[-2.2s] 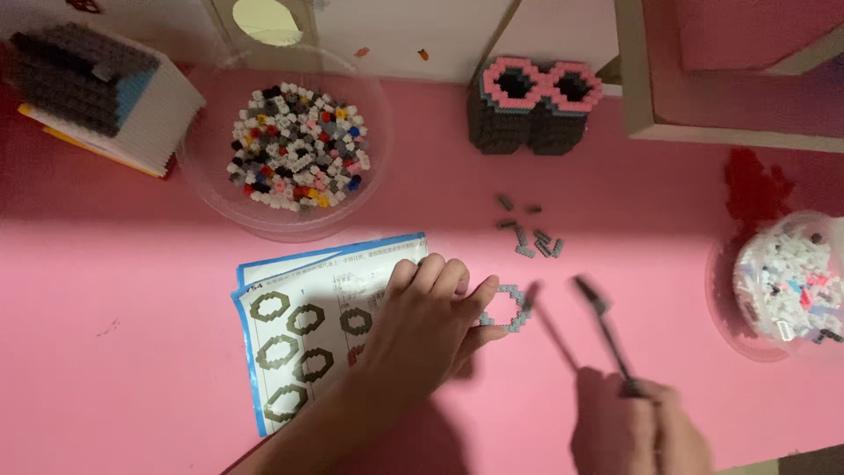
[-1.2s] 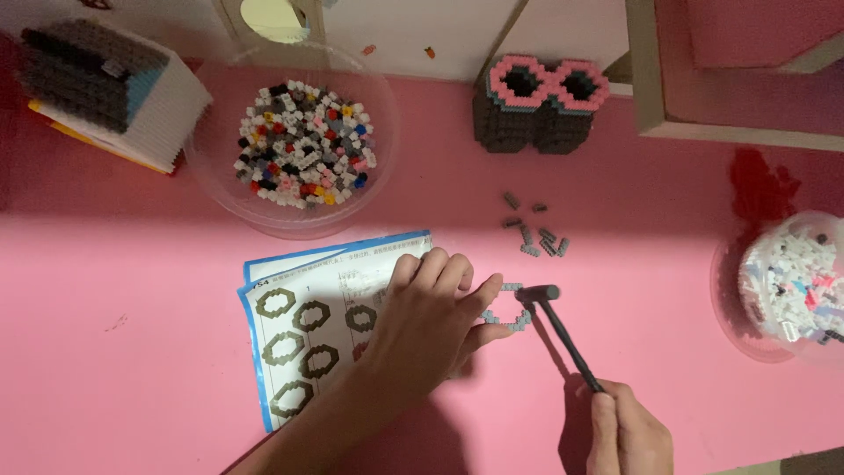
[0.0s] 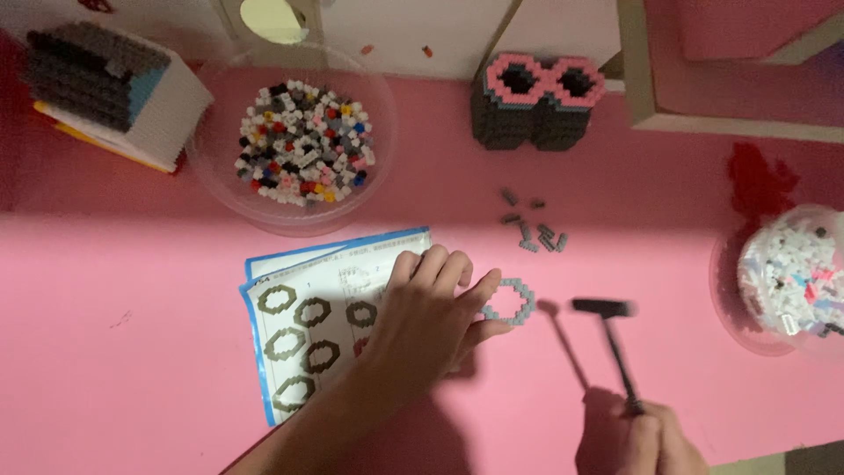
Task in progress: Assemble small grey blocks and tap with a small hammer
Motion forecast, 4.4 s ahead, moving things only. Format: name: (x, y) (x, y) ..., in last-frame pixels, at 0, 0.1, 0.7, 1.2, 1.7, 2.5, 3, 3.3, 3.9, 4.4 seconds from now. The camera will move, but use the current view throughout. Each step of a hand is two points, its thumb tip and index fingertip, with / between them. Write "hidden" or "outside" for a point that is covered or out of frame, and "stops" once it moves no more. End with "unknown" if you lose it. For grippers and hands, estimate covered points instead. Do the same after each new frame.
small black hammer: (620, 364) (617, 352) (582, 342) (545, 331) (560, 331) (555, 339) (571, 336) (538, 345) (549, 352) (553, 362)
left hand: (515, 333)/(483, 279) (521, 332)/(477, 286) (509, 329)/(488, 271) (518, 331)/(480, 251) (518, 330)/(481, 262) (515, 333)/(477, 255) (514, 330)/(479, 255) (512, 331)/(478, 260) (519, 333)/(488, 264) (523, 370)/(495, 280)
right hand: (618, 410)/(597, 415) (652, 410)/(609, 405) (614, 389)/(579, 384) (584, 382)/(553, 375) (598, 382)/(561, 381) (583, 385)/(564, 379) (605, 387)/(573, 378) (578, 391)/(547, 387) (590, 395)/(555, 398) (584, 404)/(559, 405)

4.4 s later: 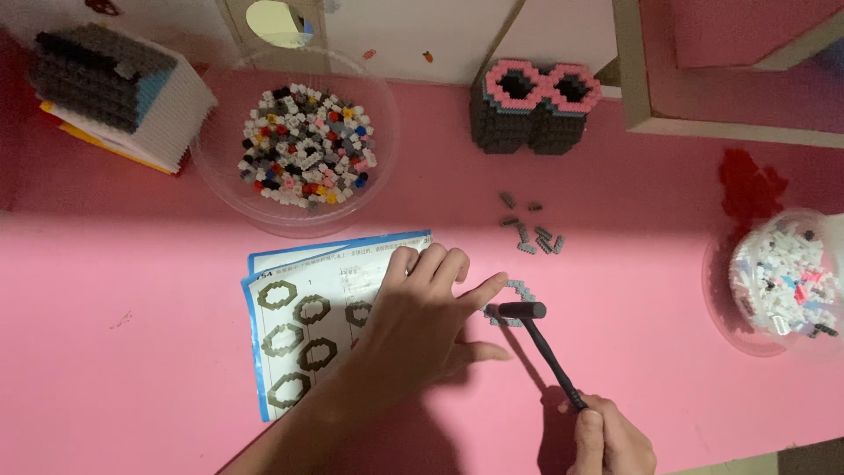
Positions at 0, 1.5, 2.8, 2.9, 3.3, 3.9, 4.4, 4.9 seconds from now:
small black hammer: (551, 362) (575, 385) (570, 346) (543, 339) (537, 342) (536, 365) (590, 377) (618, 333)
left hand: (521, 369)/(494, 280) (508, 392)/(493, 276) (508, 330)/(487, 279) (502, 332)/(492, 259) (502, 330)/(493, 248) (515, 374)/(493, 278) (506, 321)/(491, 281) (504, 323)/(491, 284)
right hand: (582, 403)/(556, 405) (576, 408)/(585, 426) (576, 381)/(566, 394) (577, 387)/(557, 389) (566, 386)/(555, 400) (550, 397)/(558, 421) (603, 407)/(586, 426) (642, 385)/(616, 382)

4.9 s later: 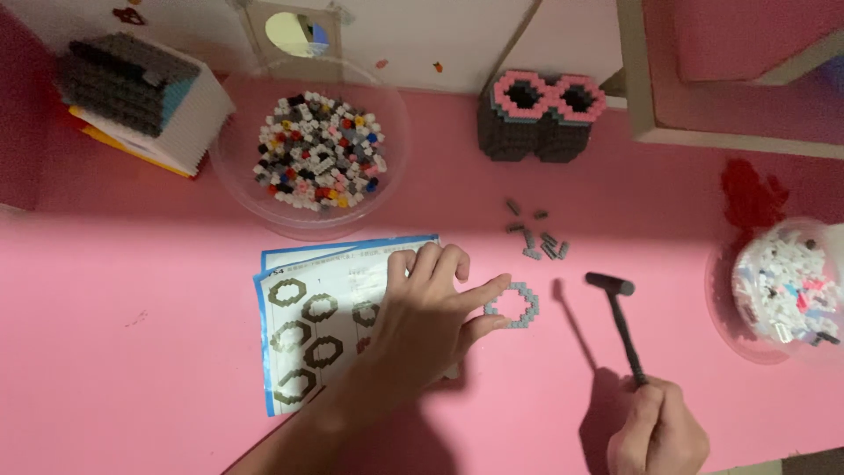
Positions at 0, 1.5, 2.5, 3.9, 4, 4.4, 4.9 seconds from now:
grey block ring: (512, 305) (557, 366) (560, 358) (519, 355) (519, 355) (513, 349) (510, 385)
left hand: (514, 324)/(503, 286) (535, 368)/(525, 362) (509, 349)/(513, 353) (494, 326)/(525, 320) (493, 326)/(525, 320) (488, 325)/(520, 305) (482, 351)/(505, 320)
right hand: (650, 390)/(625, 387) (571, 375)/(577, 347) (593, 358)/(587, 341) (545, 389)/(562, 364) (546, 389)/(562, 361) (535, 374)/(554, 357) (502, 422)/(528, 343)

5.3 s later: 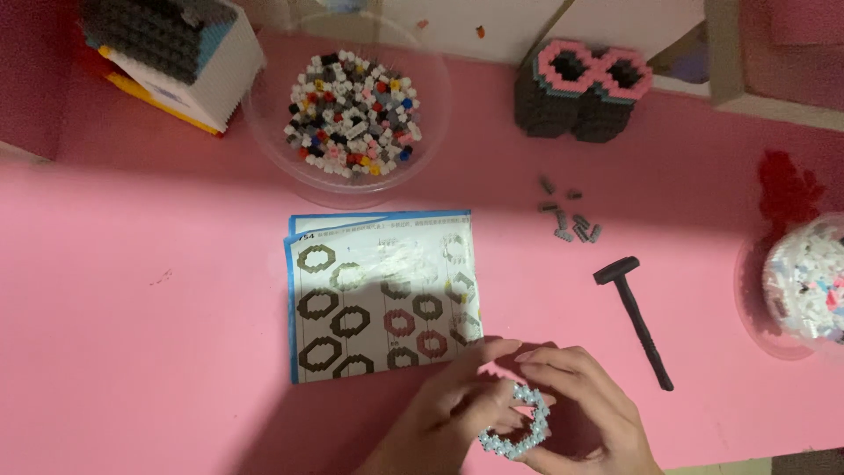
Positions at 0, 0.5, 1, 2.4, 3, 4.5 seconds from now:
grey block ring: (513, 420) (532, 410) (539, 337) (499, 329) (501, 328) (602, 305)
folded instruction sheet with blue border: (385, 294) (385, 294) (380, 283) (420, 321) (451, 344) (447, 241)
left hand: (510, 381)/(526, 347) (456, 363)/(447, 309) (362, 321)/(270, 248) (389, 340)/(368, 296) (411, 346)/(349, 271) (396, 286)/(397, 259)
right hand: (505, 442)/(519, 376) (527, 409)/(523, 393) (551, 357)/(563, 304) (509, 347)/(513, 315) (512, 344)/(516, 315) (635, 311)/(625, 263)

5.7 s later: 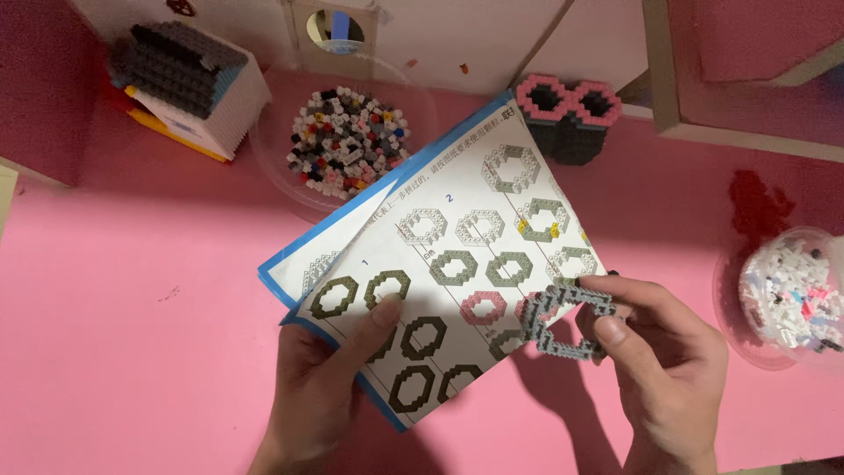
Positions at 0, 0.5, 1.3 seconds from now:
grey block ring: (575, 322) (596, 333) (617, 333)
right hand: (601, 320)/(594, 282) (636, 324)/(634, 304) (655, 334)/(656, 317)

